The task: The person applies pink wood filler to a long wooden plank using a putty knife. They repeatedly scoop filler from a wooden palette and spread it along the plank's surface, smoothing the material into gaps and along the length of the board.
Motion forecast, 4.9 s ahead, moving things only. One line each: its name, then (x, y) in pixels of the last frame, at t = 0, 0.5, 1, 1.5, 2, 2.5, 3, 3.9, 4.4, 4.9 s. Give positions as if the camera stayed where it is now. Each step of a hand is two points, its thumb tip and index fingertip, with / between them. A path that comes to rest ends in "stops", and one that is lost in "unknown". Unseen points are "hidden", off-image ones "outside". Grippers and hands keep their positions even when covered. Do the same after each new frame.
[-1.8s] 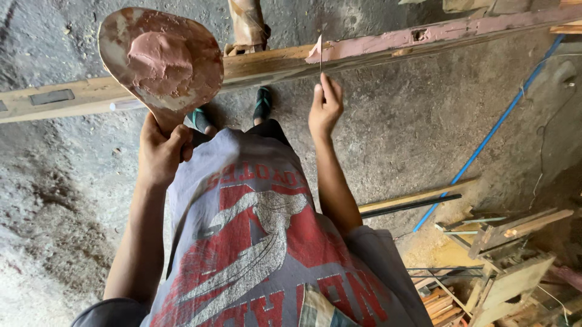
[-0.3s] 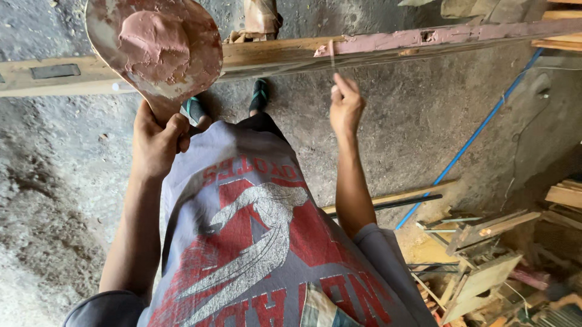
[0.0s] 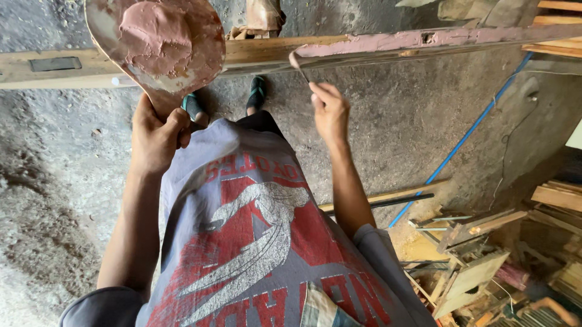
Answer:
paddle-shaped palette with pink filler: (156, 40) (145, 49) (144, 62) (149, 55) (135, 60) (124, 68) (131, 69) (151, 67) (144, 71) (156, 63)
narrow putty knife: (302, 71) (352, 56) (351, 57) (311, 63) (316, 62) (305, 55) (349, 56) (334, 56) (346, 59) (291, 67)
left hand: (181, 110)/(173, 97) (176, 115)/(166, 103) (176, 126)/(165, 114) (178, 121)/(170, 110) (170, 124)/(161, 111) (162, 131)/(152, 118) (168, 130)/(157, 115) (181, 130)/(172, 116) (177, 132)/(167, 119) (184, 127)/(175, 113)
right hand: (314, 95)/(312, 83) (367, 73)/(363, 62) (356, 79)/(356, 65) (312, 87)/(312, 71) (332, 80)/(328, 69) (322, 69)/(314, 58) (363, 73)/(360, 61) (350, 69)/(344, 61) (348, 78)/(349, 66) (299, 92)/(299, 77)

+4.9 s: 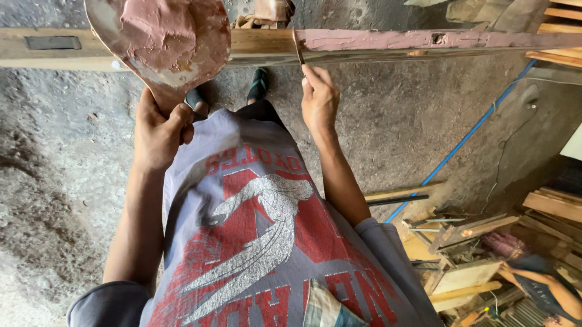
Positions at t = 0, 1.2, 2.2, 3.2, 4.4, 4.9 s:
paddle-shaped palette with pink filler: (158, 35) (195, 23) (203, 31) (191, 28) (189, 25) (169, 35)
narrow putty knife: (299, 53) (342, 53) (305, 69) (329, 70) (334, 30) (317, 19)
left hand: (185, 106)/(175, 91) (202, 98)/(196, 87) (204, 102)/(201, 85) (200, 102)/(194, 86) (200, 104)/(194, 90) (202, 111)/(192, 100)
right hand: (306, 81)/(307, 64) (328, 72)/(336, 58) (304, 102)/(305, 87) (335, 94)/(335, 82) (330, 58)/(317, 48) (298, 50)/(293, 54)

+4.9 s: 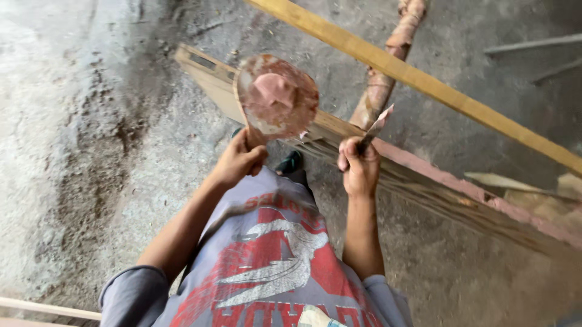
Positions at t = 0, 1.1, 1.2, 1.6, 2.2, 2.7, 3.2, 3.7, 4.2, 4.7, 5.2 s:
paddle-shaped palette with pink filler: (276, 97) (265, 89) (269, 89) (248, 81) (242, 83) (241, 78) (239, 75) (239, 74) (237, 71) (229, 67) (226, 69)
narrow putty knife: (373, 131) (281, 109) (272, 108) (348, 153) (349, 164) (339, 150) (360, 157) (367, 160) (330, 145) (363, 155) (388, 158)
left hand: (265, 148)/(263, 139) (233, 135)/(241, 123) (235, 134)/(241, 124) (224, 124)/(226, 116) (215, 127)/(217, 119) (212, 125)/(219, 114) (212, 121)/(216, 112) (212, 121)/(216, 112) (211, 118)/(214, 109) (206, 114)/(210, 104) (206, 119)/(208, 110)
right hand: (351, 144)/(346, 145) (296, 128)/(289, 113) (289, 131)/(283, 117) (343, 164)/(350, 159) (339, 178)/(347, 172) (328, 168)/(333, 161) (349, 173)/(356, 164) (358, 175)/(365, 167) (320, 165)/(324, 158) (367, 175)/(369, 166) (386, 172)/(388, 165)

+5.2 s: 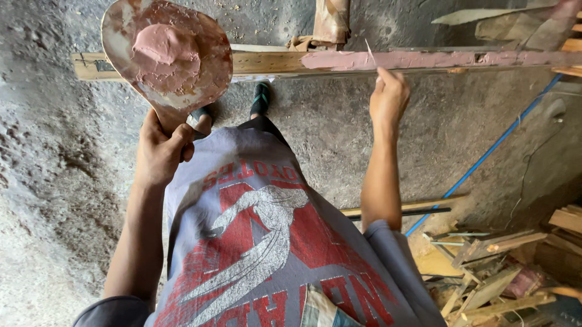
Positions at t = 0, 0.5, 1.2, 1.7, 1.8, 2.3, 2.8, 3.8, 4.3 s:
paddle-shaped palette with pink filler: (167, 55) (167, 57) (151, 61) (159, 59) (162, 57) (158, 64) (160, 62) (200, 52) (198, 51)
narrow putty knife: (374, 59) (317, 70) (344, 46) (302, 67) (296, 69) (334, 44) (299, 73) (371, 75) (328, 72)
left hand: (186, 126)/(179, 113) (186, 126)/(181, 109) (175, 131)/(169, 117) (182, 124)/(176, 112) (184, 123)/(178, 112) (182, 130)/(176, 114) (182, 131)/(176, 118) (207, 124)/(201, 109) (205, 121)/(201, 105)
right hand: (377, 75)/(377, 67) (322, 93)/(322, 81) (351, 67)/(350, 61) (308, 92)/(307, 79) (308, 93)/(305, 81) (337, 54)/(335, 50) (307, 92)/(306, 80) (369, 95)/(372, 81) (324, 92)/(331, 79)

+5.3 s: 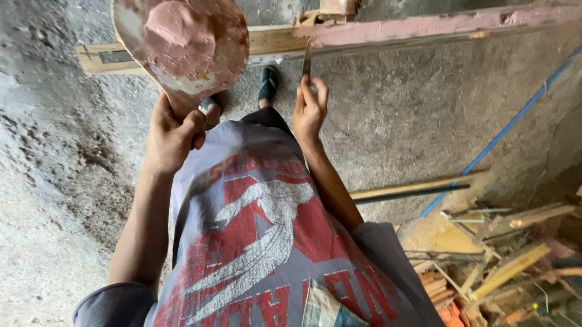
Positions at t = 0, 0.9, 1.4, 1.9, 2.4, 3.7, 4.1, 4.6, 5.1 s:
paddle-shaped palette with pink filler: (180, 40) (177, 38) (173, 40) (173, 38) (169, 41) (195, 36) (228, 48) (233, 57) (246, 77)
narrow putty knife: (307, 62) (300, 67) (326, 58) (313, 61) (295, 69) (381, 39) (439, 22) (434, 56) (431, 65)
left hand: (199, 114)/(193, 95) (194, 113)/(188, 95) (194, 114)/(185, 100) (194, 114)/(186, 99) (192, 117)/(184, 100) (221, 115)/(211, 100) (246, 119)/(237, 105) (257, 122)/(246, 109) (269, 138)/(264, 139)
right hand: (300, 81)/(306, 67) (298, 92)/(299, 80) (319, 83)/(323, 70) (313, 88)/(316, 76) (300, 92)/(299, 80) (395, 65)/(392, 57) (437, 43)/(439, 32) (424, 73)/(434, 60) (420, 77)/(426, 68)

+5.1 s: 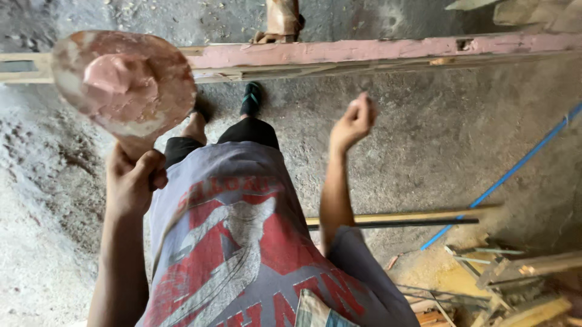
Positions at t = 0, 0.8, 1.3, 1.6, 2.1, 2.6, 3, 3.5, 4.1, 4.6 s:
paddle-shaped palette with pink filler: (125, 85) (25, 111) outside (19, 94) outside outside outside outside outside outside
narrow putty knife: (366, 84) (30, 134) outside outside (202, 76) (219, 91) (175, 91) (201, 83) (190, 75) (171, 85)
left hand: (157, 152)/(153, 152) (54, 185)/(57, 161) (21, 191)/(22, 165) (39, 172)/(38, 148) (14, 151)/(5, 137) outside outside outside outside outside
right hand: (357, 97)/(361, 87) (78, 149)/(49, 142) (19, 163)/outside (37, 150)/(15, 138) (209, 97)/(210, 88) (221, 120)/(222, 108) (187, 121)/(186, 108) (207, 114)/(206, 100) (199, 108)/(194, 90) (173, 116)/(171, 102)

